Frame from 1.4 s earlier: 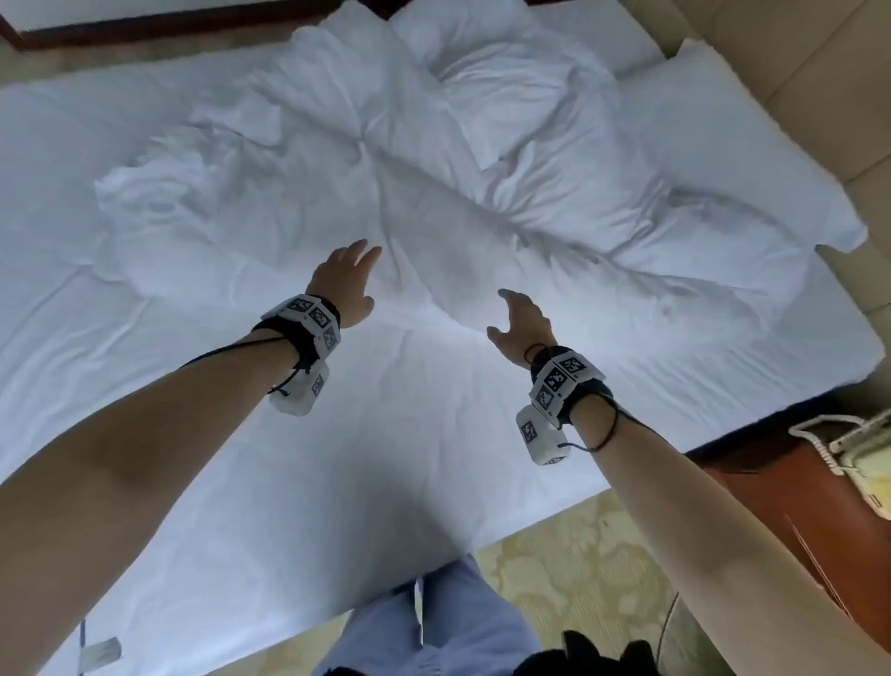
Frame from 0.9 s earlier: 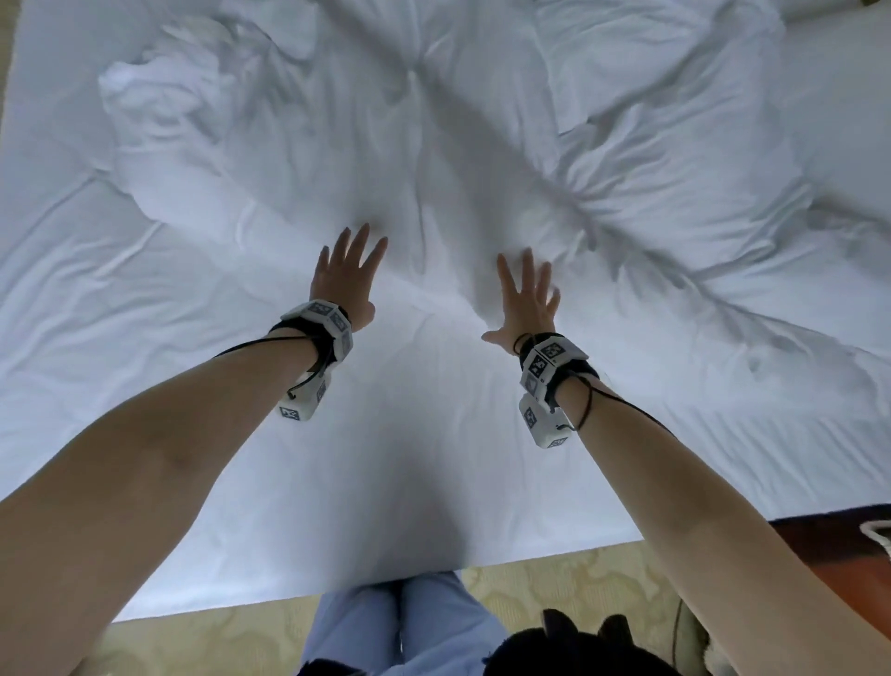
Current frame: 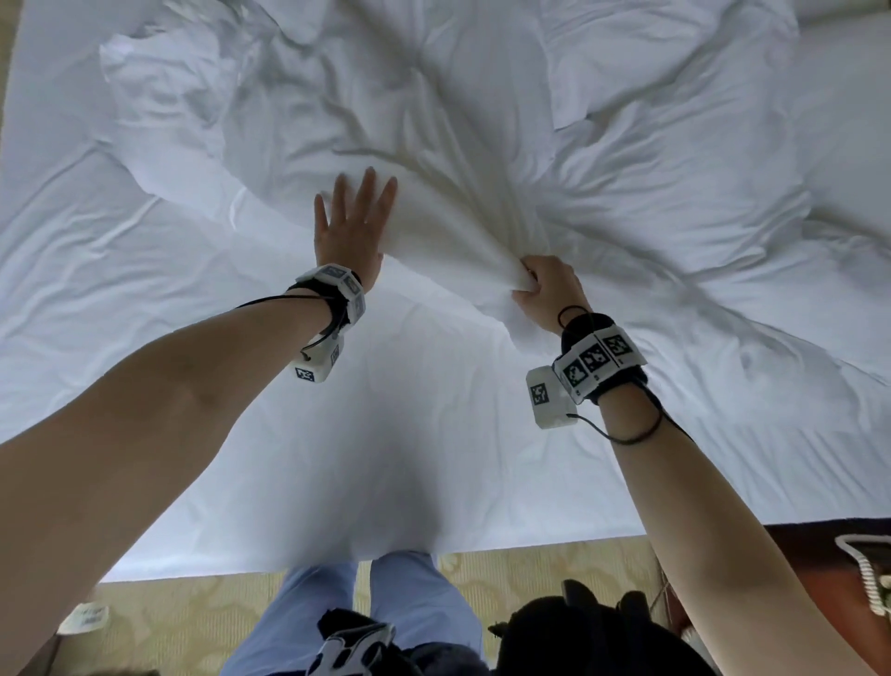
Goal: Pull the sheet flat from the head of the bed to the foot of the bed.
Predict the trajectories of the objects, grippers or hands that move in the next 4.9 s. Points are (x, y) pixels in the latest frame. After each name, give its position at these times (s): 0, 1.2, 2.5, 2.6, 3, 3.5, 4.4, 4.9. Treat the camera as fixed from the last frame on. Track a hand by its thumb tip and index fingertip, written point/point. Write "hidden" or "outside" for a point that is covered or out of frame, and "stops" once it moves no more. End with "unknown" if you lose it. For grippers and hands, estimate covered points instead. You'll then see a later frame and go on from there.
white duvet: (480, 160) (293, 400) (233, 366) (222, 368) (222, 387) (226, 399) (200, 384) (89, 333)
left hand: (372, 253)/(390, 184) (116, 507)/(146, 479) (31, 532)/(20, 489) (32, 508)/(26, 470) (67, 491)/(66, 430) (29, 514)/(27, 503) outside outside
right hand: (519, 290)/(512, 287) (306, 530)/(321, 514) (148, 579)/(146, 587) (132, 579)/(124, 600) (100, 568)/(80, 583) (110, 565)/(134, 572) outside/(22, 606) unknown

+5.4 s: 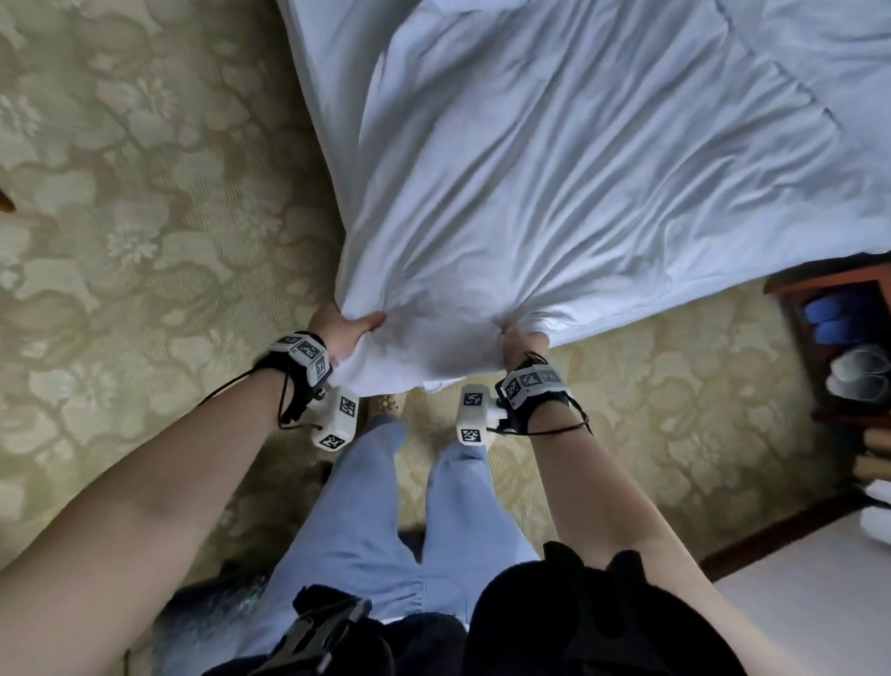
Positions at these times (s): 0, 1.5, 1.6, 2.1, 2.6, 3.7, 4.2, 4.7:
white duvet: (599, 119) (647, 77) (647, 77) (647, 77) (647, 77) (647, 144) (646, 164) (644, 183)
left hand: (388, 312)/(358, 316) (534, 227)/(531, 187) (582, 231)/(584, 183) (757, 268)/(761, 215) (758, 257)/(759, 210) (671, 287)/(664, 259) unknown
right hand: (508, 328)/(512, 337) (664, 321)/(652, 340) (705, 327)/(681, 349) (852, 339)/(825, 355) (868, 277)/(850, 293) (815, 222)/(796, 236) unknown

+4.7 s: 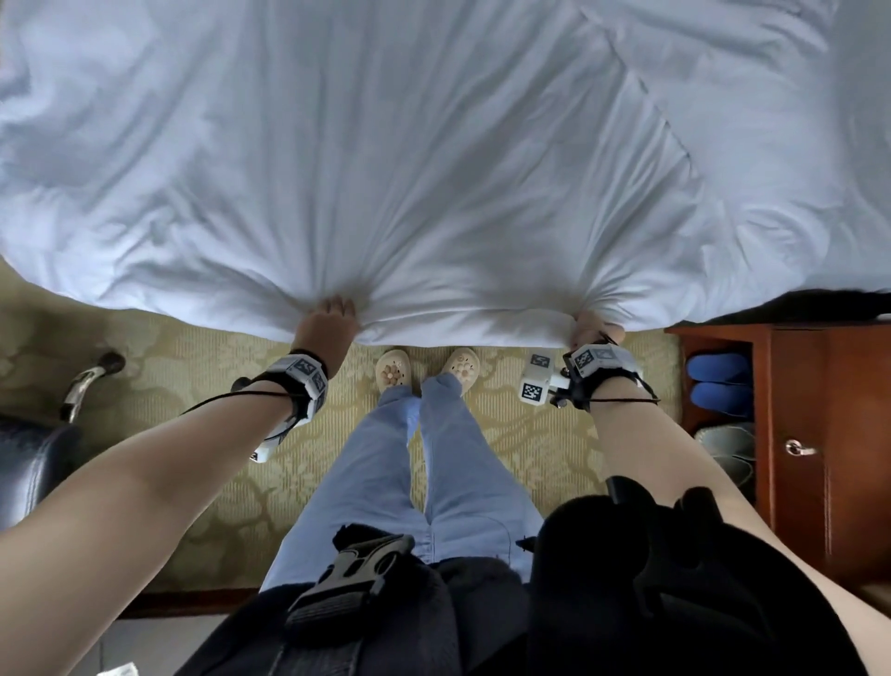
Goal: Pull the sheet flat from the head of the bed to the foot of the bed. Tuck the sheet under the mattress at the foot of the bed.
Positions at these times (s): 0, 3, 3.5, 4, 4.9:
left hand: (341, 326)/(349, 291) (147, 321)/(147, 328) (416, 260)/(405, 267) (643, 277)/(604, 286) (770, 91)/(742, 106)
right hand: (569, 332)/(583, 325) (288, 330)/(308, 338) (570, 305)/(566, 328) (746, 321)/(725, 330) (834, 95)/(838, 100)

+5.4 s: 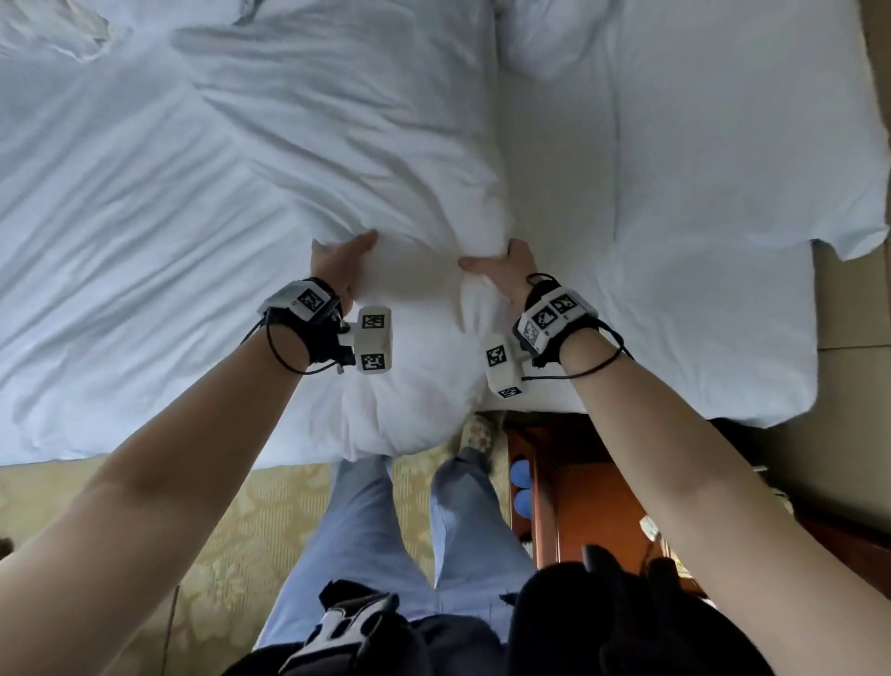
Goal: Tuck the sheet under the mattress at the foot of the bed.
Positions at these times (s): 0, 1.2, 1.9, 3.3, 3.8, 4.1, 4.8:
white duvet: (258, 181) (458, 221) (442, 189) (550, 187) (831, 196) (840, 234) (782, 213)
left hand: (385, 230)/(357, 240) (601, 290)/(546, 261) (605, 307)/(597, 296) (696, 161)/(699, 135) outside outside outside
right hand: (459, 264)/(476, 256) (676, 374)/(686, 362) (627, 369)/(614, 365) outside outside outside (890, 467)/outside

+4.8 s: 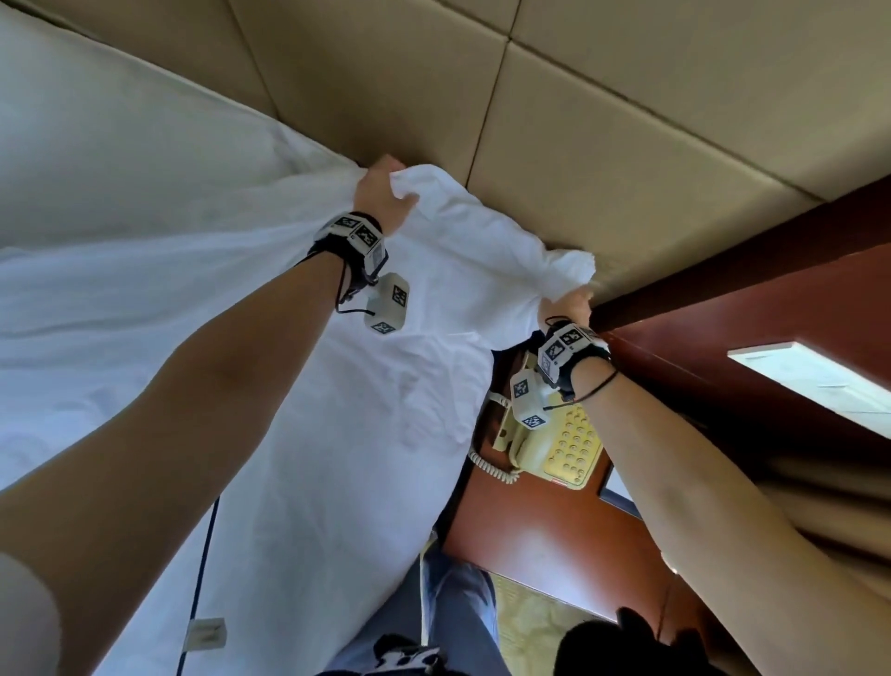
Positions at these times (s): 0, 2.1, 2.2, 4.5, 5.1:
white duvet: (223, 334) outside outside outside outside
left hand: (414, 192)/(400, 173) outside outside outside outside
right hand: (547, 301)/(579, 298) (357, 636)/(378, 592) (345, 658)/(377, 602) outside outside

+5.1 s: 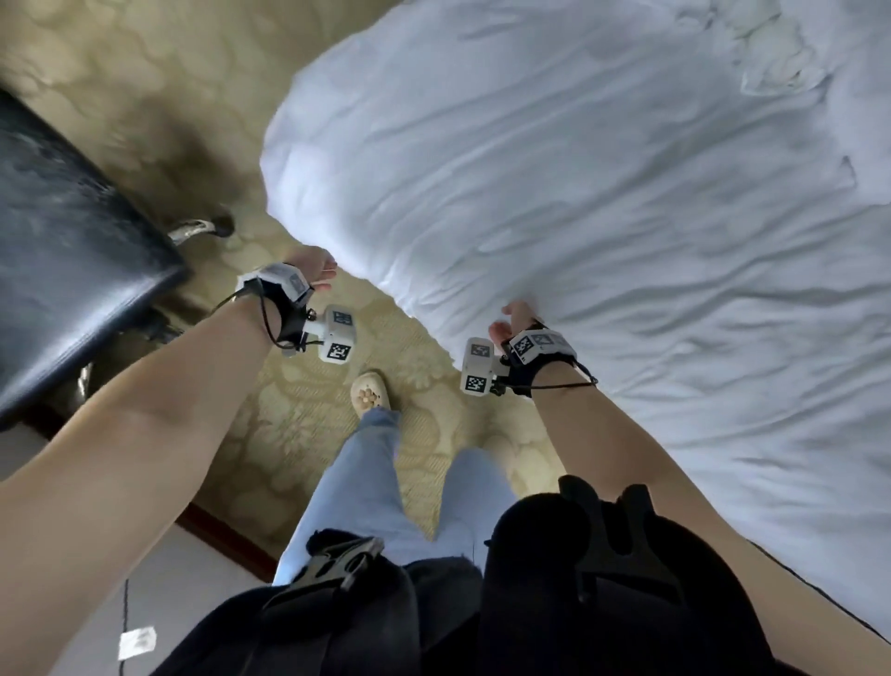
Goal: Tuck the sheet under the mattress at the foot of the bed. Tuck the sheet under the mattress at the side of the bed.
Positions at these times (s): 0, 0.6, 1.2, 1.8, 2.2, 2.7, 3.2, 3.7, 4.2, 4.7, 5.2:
white duvet: (654, 209) (654, 209) (664, 90) (554, 85) (492, 98) (467, 116) (478, 42) (470, 50) outside outside outside
left hand: (329, 258)/(335, 260) (308, 146)/(293, 143) (381, 2)/outside outside/(414, 4) (359, 29)/(357, 90) (358, 67)/(359, 105) outside/(342, 35) outside/(318, 33) (270, 7)/(304, 29) outside outside
right hand: (503, 309)/(498, 315) (455, 174)/(453, 193) (491, 94)/(476, 105) (389, 125)/(397, 167) (300, 160)/(301, 221) (300, 136)/(266, 180) (300, 120)/(267, 166) (274, 70)/(278, 122) (223, 47)/(226, 92) outside/(218, 39) (197, 24)/(204, 63)

